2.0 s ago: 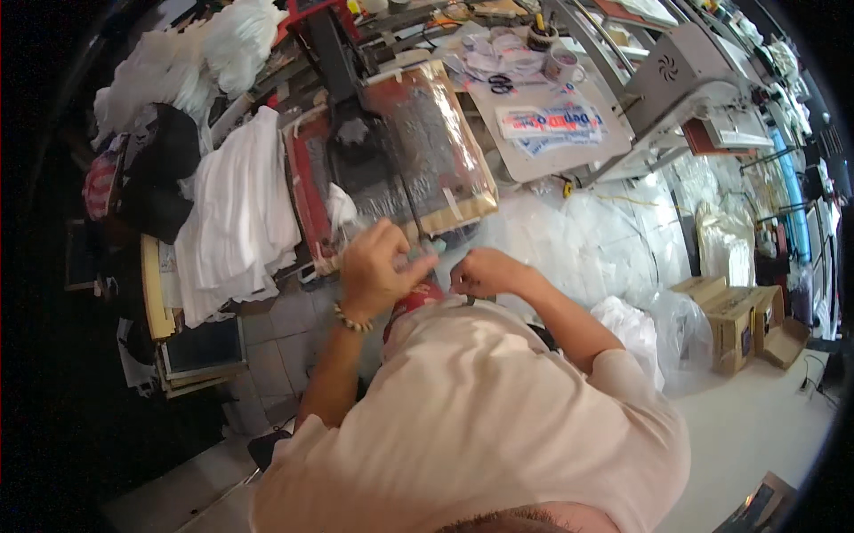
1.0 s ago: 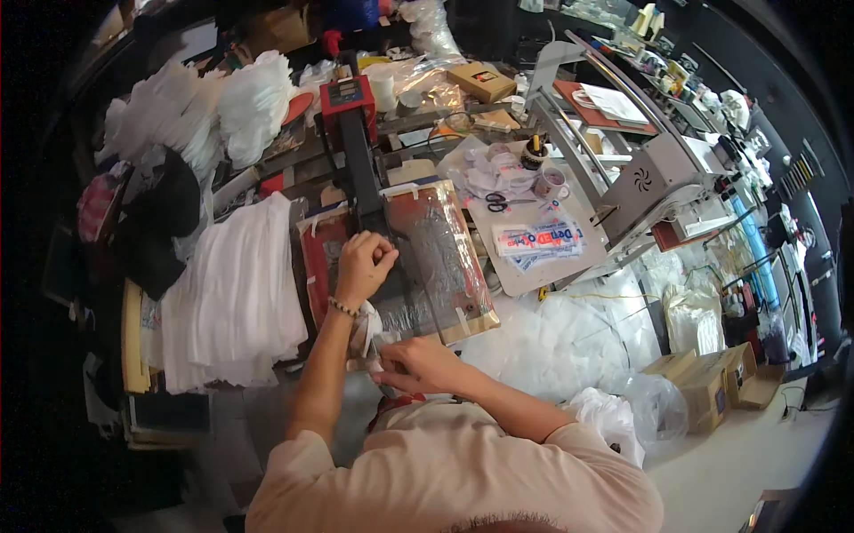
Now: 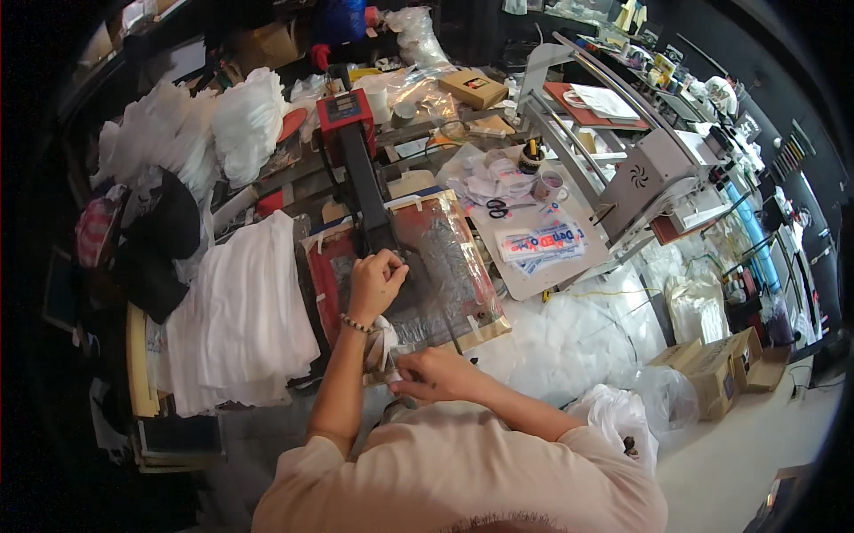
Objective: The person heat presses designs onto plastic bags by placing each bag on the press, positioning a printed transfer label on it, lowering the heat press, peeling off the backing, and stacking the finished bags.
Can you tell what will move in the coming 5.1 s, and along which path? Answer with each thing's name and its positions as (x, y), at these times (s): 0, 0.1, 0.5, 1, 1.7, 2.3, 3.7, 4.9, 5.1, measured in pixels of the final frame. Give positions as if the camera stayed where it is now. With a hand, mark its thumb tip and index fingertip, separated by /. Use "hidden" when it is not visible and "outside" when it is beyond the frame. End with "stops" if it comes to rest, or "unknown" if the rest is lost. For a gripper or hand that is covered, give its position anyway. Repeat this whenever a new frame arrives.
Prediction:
heat press upper platen with lever: (406, 277) (407, 274) (405, 276) (406, 277) (407, 278) (403, 281) (406, 283) (403, 281) (420, 288)
left hand: (405, 268)/(396, 269) (402, 268)/(395, 267) (379, 259)/(363, 248) (385, 258)/(366, 251) (389, 258)/(368, 252) (390, 259)/(370, 253) (391, 258)/(372, 253) (384, 245)/(364, 239) (362, 247)/(349, 219)

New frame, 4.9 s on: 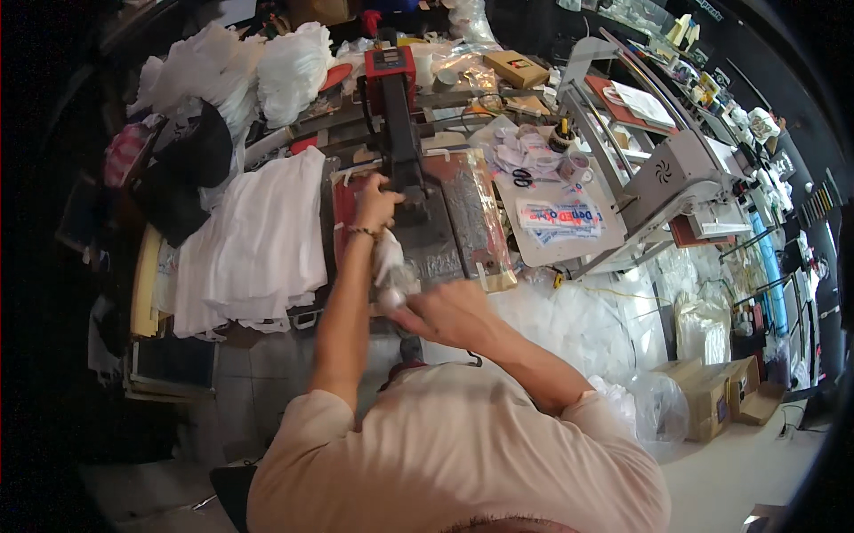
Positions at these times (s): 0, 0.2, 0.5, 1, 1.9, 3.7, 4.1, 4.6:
heat press upper platen with lever: (423, 224) (438, 214) (414, 199) (403, 92) (405, 85) stops
white bag: hidden hidden (423, 231) (423, 231) (423, 231) (534, 290) (555, 488) (503, 461)
white bag: hidden hidden hidden hidden hidden (259, 215) (281, 202) (278, 222)
left hand: (411, 185)/(393, 179) (391, 166)/(384, 144) (275, 40)/(304, 20) outside (414, 248)/(410, 246) (260, 204)/(246, 212) (260, 189)/(248, 192) (288, 173)/(280, 166)
right hand: (399, 313)/(426, 312) (387, 281)/(423, 272) (435, 331)/(450, 325) (454, 266)/(462, 236) (458, 267)/(468, 242) (566, 320)/(577, 315) (524, 479)/(535, 489) (493, 471)/(488, 488)

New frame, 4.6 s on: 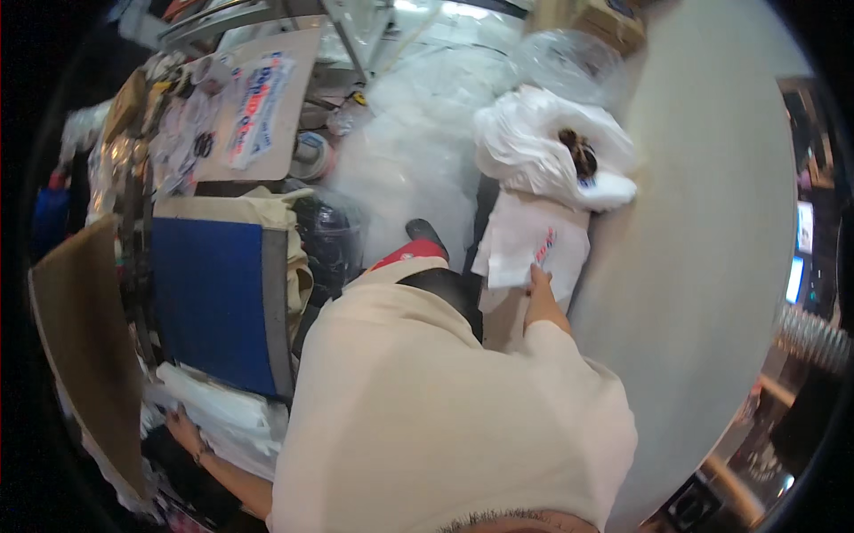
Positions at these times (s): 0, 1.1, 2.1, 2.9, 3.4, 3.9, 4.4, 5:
heat press upper platen with lever: (87, 346) (87, 346) (87, 346) (99, 363) (204, 314) (209, 326) (218, 304) (216, 300)
white bag: (220, 406) (256, 303) (214, 299) (214, 299) hidden hidden hidden hidden
printed transfer film: (259, 107) (265, 103) (202, 301) (198, 299) hidden hidden hidden hidden
left hand: (180, 391)/(176, 393) (252, 358)/(253, 372) (114, 415)/(98, 403) unknown
right hand: (539, 264)/(555, 274) (282, 119)/(273, 106) (234, 294)/(211, 279) (226, 286)/(204, 267) (357, 313)/(359, 294) (257, 381)/(257, 364) (282, 380)/(281, 357) (281, 383)/(280, 357)

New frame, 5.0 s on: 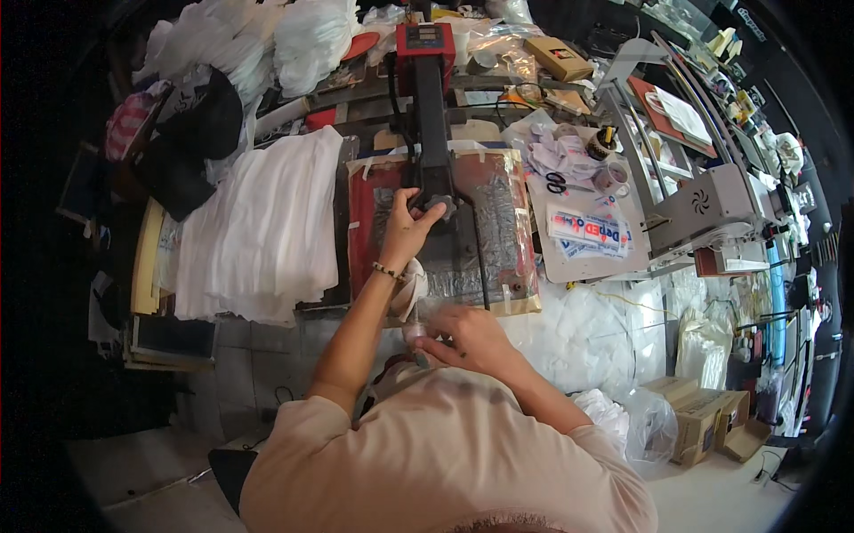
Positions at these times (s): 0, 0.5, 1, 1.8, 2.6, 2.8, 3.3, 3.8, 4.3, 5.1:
heat press upper platen with lever: (442, 232) (443, 233) (443, 233) (443, 233) (443, 233) (443, 234) (443, 232) (446, 230) (456, 181) (413, 79)
left hand: (443, 206)/(416, 190) (443, 206)/(421, 196) (443, 206)/(420, 196) (444, 206)/(421, 197) (443, 205)/(421, 194) (442, 205)/(420, 194) (443, 206)/(420, 196) (446, 202)/(424, 198) (336, 159)/(391, 124) (475, 123)/(471, 98)
right hand: (421, 345)/(439, 335) (422, 344)/(441, 336) (423, 342)/(440, 336) (422, 342)/(440, 334) (421, 343)/(440, 334) (422, 343)/(440, 335) (422, 341)/(440, 336) (415, 361)/(445, 343) (420, 360)/(456, 310) (482, 294)/(492, 267)

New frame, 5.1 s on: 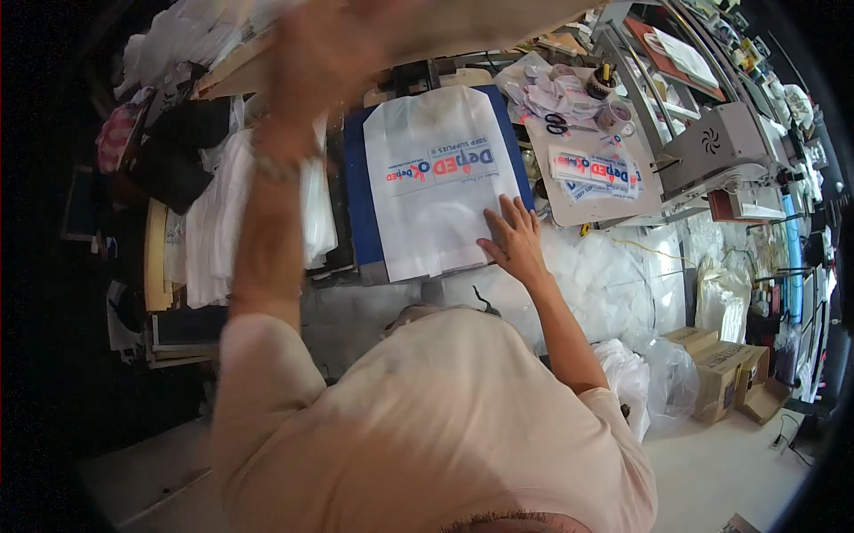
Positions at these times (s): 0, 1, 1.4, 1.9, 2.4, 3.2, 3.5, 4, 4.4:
white bag: (440, 181) (441, 181) (439, 179) (441, 183) (588, 274) (519, 429) stops
white bag: hidden hidden hidden (293, 180) (283, 187) (343, 147) (351, 157) (385, 181) (393, 179)
printed transfer film: (440, 165) (446, 167) (456, 193) hidden hidden hidden hidden hidden hidden
left hand: (432, 55)/(426, 33) (434, 201)/(431, 199) (453, 237)/(452, 235) (316, 183)/(304, 177) (255, 183)/(249, 184) (366, 97)/(351, 97) (390, 111)/(373, 109) (418, 147)/(402, 144) (410, 150)/(396, 150)
right hand: (482, 242)/(490, 212) (516, 191)/(519, 182) (520, 180)/(519, 179) (489, 165)/(505, 162) (608, 318)/(613, 325) (500, 441)/(500, 450) (491, 435)/(491, 450) (503, 399)/(501, 424) (527, 375)/(528, 394)

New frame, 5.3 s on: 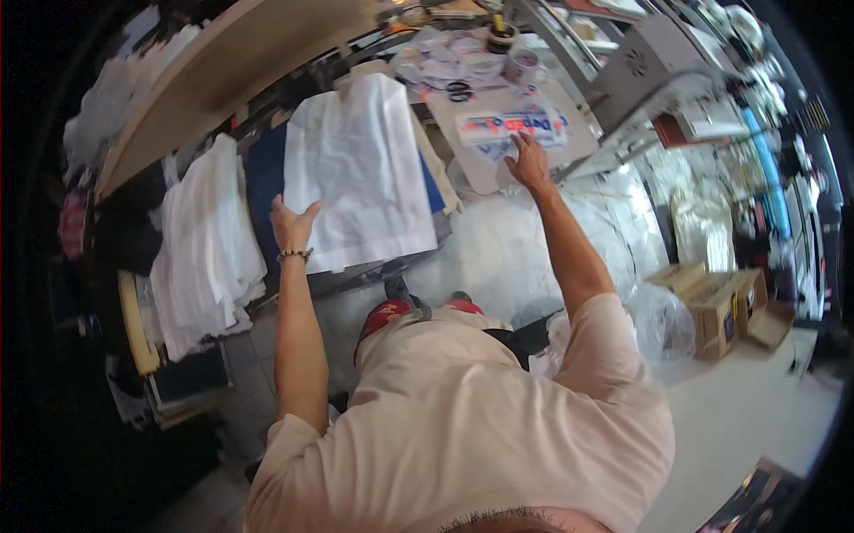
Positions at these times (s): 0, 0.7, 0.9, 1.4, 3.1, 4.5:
heat press upper platen with lever: (254, 60) (254, 60) (254, 60) (254, 60) (253, 205) (357, 189)
white bag: (358, 173) (344, 193) (344, 190) (299, 192) (299, 192) hidden
printed transfer film: (507, 127) (503, 130) (507, 126) (338, 151) hidden hidden
left hand: (313, 206)/(275, 198) (302, 234)/(284, 234) (303, 233)/(284, 231) (271, 214)/(261, 185) (134, 279)/(96, 262) (380, 174)/(377, 168)
right hand: (504, 161)/(510, 139) (489, 147)/(499, 131) (492, 141)/(503, 131) (349, 164)/(356, 144) (347, 293)/(344, 278) (326, 284)/(327, 271)

